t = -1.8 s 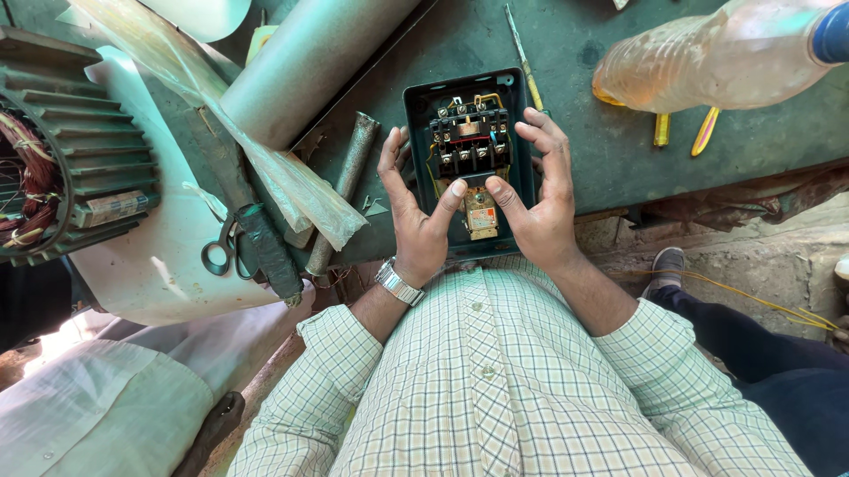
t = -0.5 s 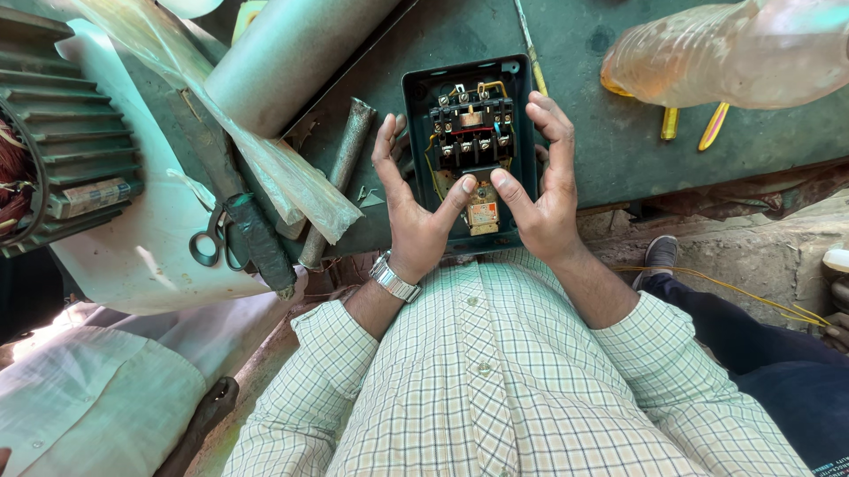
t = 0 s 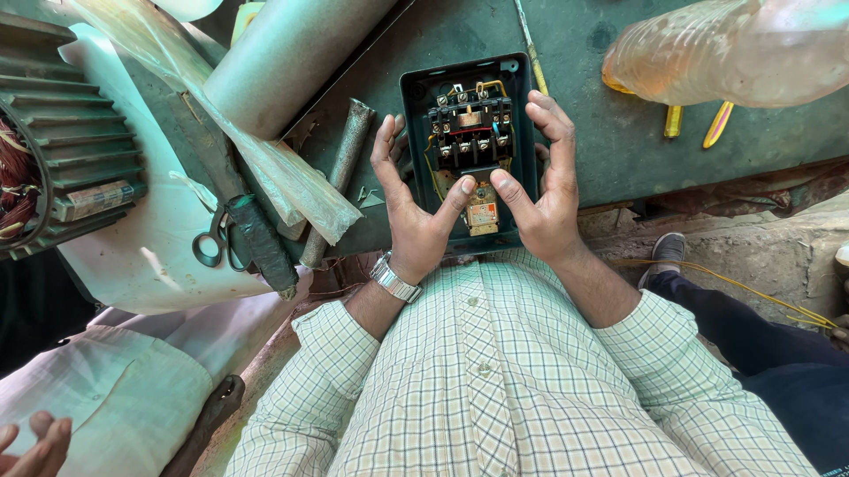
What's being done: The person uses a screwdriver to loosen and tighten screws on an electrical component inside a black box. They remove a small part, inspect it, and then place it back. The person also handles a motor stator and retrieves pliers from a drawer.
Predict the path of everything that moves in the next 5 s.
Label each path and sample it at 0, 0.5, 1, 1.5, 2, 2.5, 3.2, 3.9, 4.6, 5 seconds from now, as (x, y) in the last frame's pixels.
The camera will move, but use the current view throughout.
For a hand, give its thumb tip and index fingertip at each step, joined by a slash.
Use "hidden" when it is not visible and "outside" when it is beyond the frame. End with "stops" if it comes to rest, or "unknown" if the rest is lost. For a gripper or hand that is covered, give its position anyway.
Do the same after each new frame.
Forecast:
black box with electrical contactor: (470, 152) (469, 148) (469, 153) (472, 155) (471, 155) (469, 154) (473, 159) (536, 156) (538, 217) (542, 215)
green-handled screwdriver: (539, 74) (539, 74) (539, 74) (539, 74) (539, 74) (539, 74) (539, 74) (539, 74) (625, 211) (651, 200)
left hand: (470, 185)/(390, 123) (472, 185)/(389, 119) (470, 185)/(391, 124) (449, 172)/(391, 123) (441, 164)/(405, 125) (443, 166)/(407, 127) (411, 115)/(409, 71) (445, 97)/(419, 108) (501, 201)/(504, 191) (510, 187)/(509, 180)
right hand: (495, 174)/(531, 109) (497, 174)/(531, 115) (497, 176)/(532, 116) (513, 167)/(537, 116) (505, 164)/(510, 126) (504, 160)/(509, 121) (550, 156)/(563, 117) (642, 218)/(649, 198) (701, 287)/(716, 238) (782, 264)/(763, 222)

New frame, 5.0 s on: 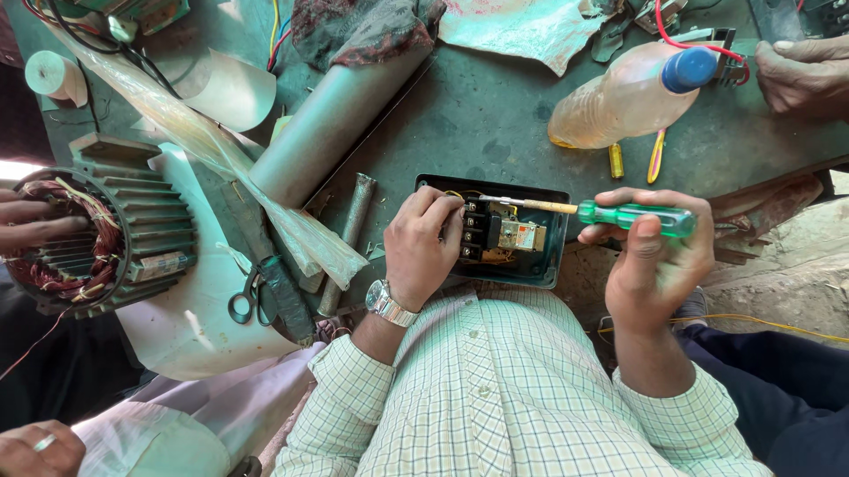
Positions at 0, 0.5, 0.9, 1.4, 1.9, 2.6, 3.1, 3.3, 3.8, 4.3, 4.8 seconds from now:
green-handled screwdriver: (578, 209) (564, 215) (632, 274) (550, 213) (576, 178) (570, 227) (572, 229) (569, 227) (567, 228) (556, 224) (551, 220)
right hand: (646, 223)/(641, 202) (624, 222)/(624, 201) (599, 254)/(606, 240) (476, 214)/(478, 202) (532, 172)/(530, 185) (603, 233)/(608, 209) (606, 231)/(612, 210) (603, 230)/(609, 207) (603, 229)/(608, 206) (573, 231)/(591, 220) (568, 230)/(574, 193)

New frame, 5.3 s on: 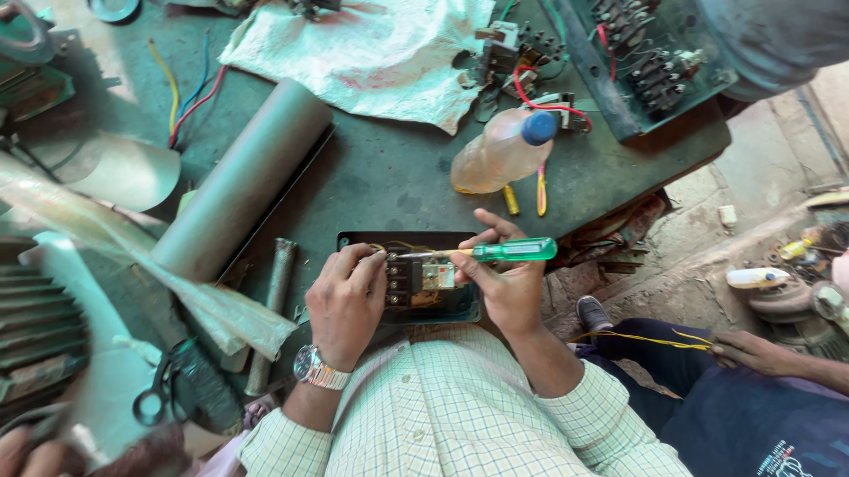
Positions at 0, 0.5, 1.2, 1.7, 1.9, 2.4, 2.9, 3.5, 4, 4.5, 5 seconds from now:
left hand: (384, 263)/(383, 252) (382, 262)/(380, 252) (384, 262)/(380, 250) (385, 259)/(387, 254) (381, 262)/(381, 260) (385, 255)/(389, 240) (386, 259)/(393, 249) (378, 272)/(402, 244) (375, 269)/(398, 243) (382, 267)/(393, 245) (387, 270)/(402, 248)
right hand: (460, 258)/(477, 216) (465, 250)/(468, 218) (468, 250)/(472, 216) (468, 248)/(472, 215) (473, 249)/(483, 212) (482, 257)/(473, 225) (484, 260)/(568, 215) (506, 263)/(528, 234) (504, 267)/(535, 227) (536, 274)/(543, 238) (540, 277)/(539, 241)

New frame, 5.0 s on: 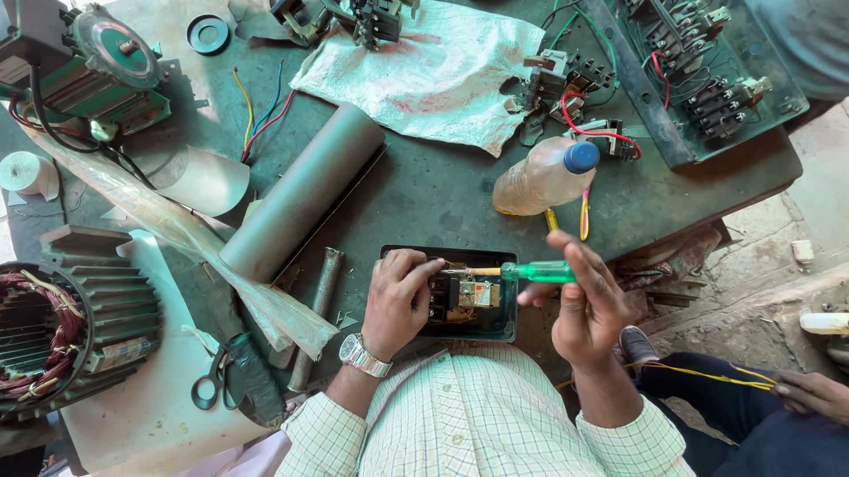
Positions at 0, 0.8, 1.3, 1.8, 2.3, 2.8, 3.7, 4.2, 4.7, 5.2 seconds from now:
left hand: (424, 281)/(438, 260) (436, 286)/(439, 266) (430, 279)/(437, 272) (429, 277)/(430, 266) (437, 275)/(433, 268) (435, 273)/(432, 268) (436, 274)/(436, 266) (434, 276)/(435, 268) (432, 270)/(433, 260) (411, 284)/(415, 256)
right hand: (571, 289)/(571, 254) (569, 286)/(567, 254) (536, 292)/(555, 262) (535, 296)/(542, 286) (564, 304)/(509, 271) (545, 299)/(505, 273) (519, 282)/(503, 270) (558, 284)/(500, 265) (551, 284)/(503, 263) (532, 293)/(512, 269)

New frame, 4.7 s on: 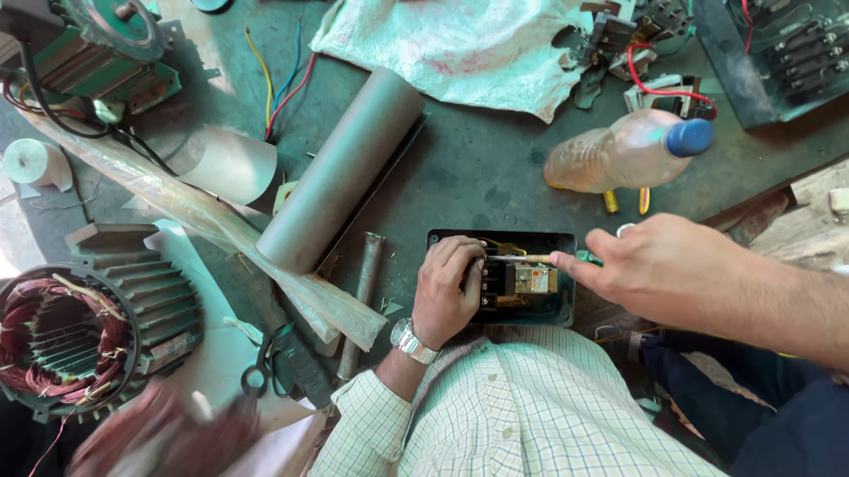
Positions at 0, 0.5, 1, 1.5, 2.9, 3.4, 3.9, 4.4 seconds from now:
black box with electrical contactor: (501, 278) (504, 288) (502, 294) (489, 290) (483, 288) stops
green-handled screwdriver: (554, 258) (576, 266) (534, 295) (502, 293) (474, 315) (466, 312) (457, 296) (465, 293)
left hand: (480, 263)/(481, 252) (457, 279)/(463, 250) (451, 293)/(477, 265) (450, 284)/(473, 261) (464, 274)/(469, 256) (472, 281)/(463, 257) (464, 278)/(462, 259) (474, 284)/(462, 255)
right hand: (619, 283)/(561, 256) (608, 301)/(584, 273) (548, 295)/(557, 283) (504, 295)/(508, 284) (467, 322)/(444, 291) (466, 352)/(474, 333) (491, 277)/(492, 288) (449, 341)/(450, 330)

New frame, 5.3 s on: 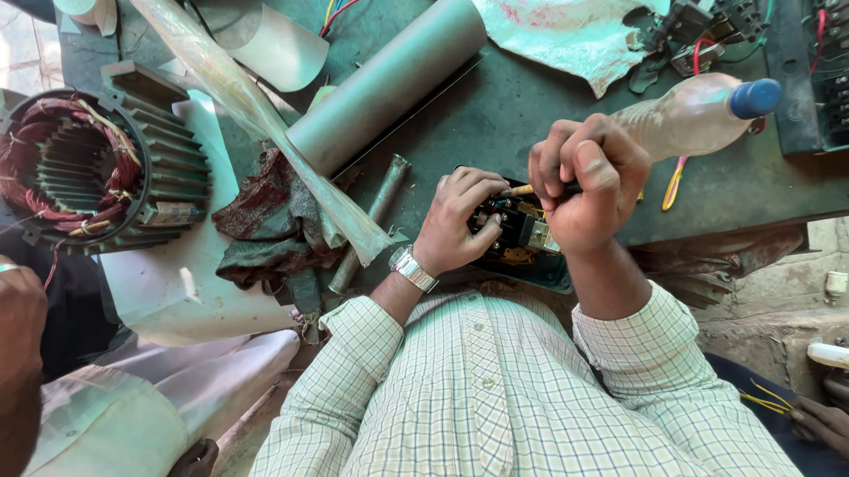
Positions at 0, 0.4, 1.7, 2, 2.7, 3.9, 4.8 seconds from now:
green-handled screwdriver: (536, 189) (532, 191) hidden (531, 180) (539, 168) (530, 230) (506, 221)
left hand: (496, 221)/(505, 189) (494, 219)/(505, 191) (493, 218)/(500, 193) (494, 217)/(500, 192) (488, 216)/(498, 187) (464, 259)/(500, 228) (484, 255)/(483, 172)
right hand: (586, 144)/(576, 172) (568, 165)/(559, 167) (546, 178)/(545, 187) (538, 192)/(510, 191) (569, 132)/(539, 166) (581, 200)/(553, 222) (519, 260)/(510, 279)

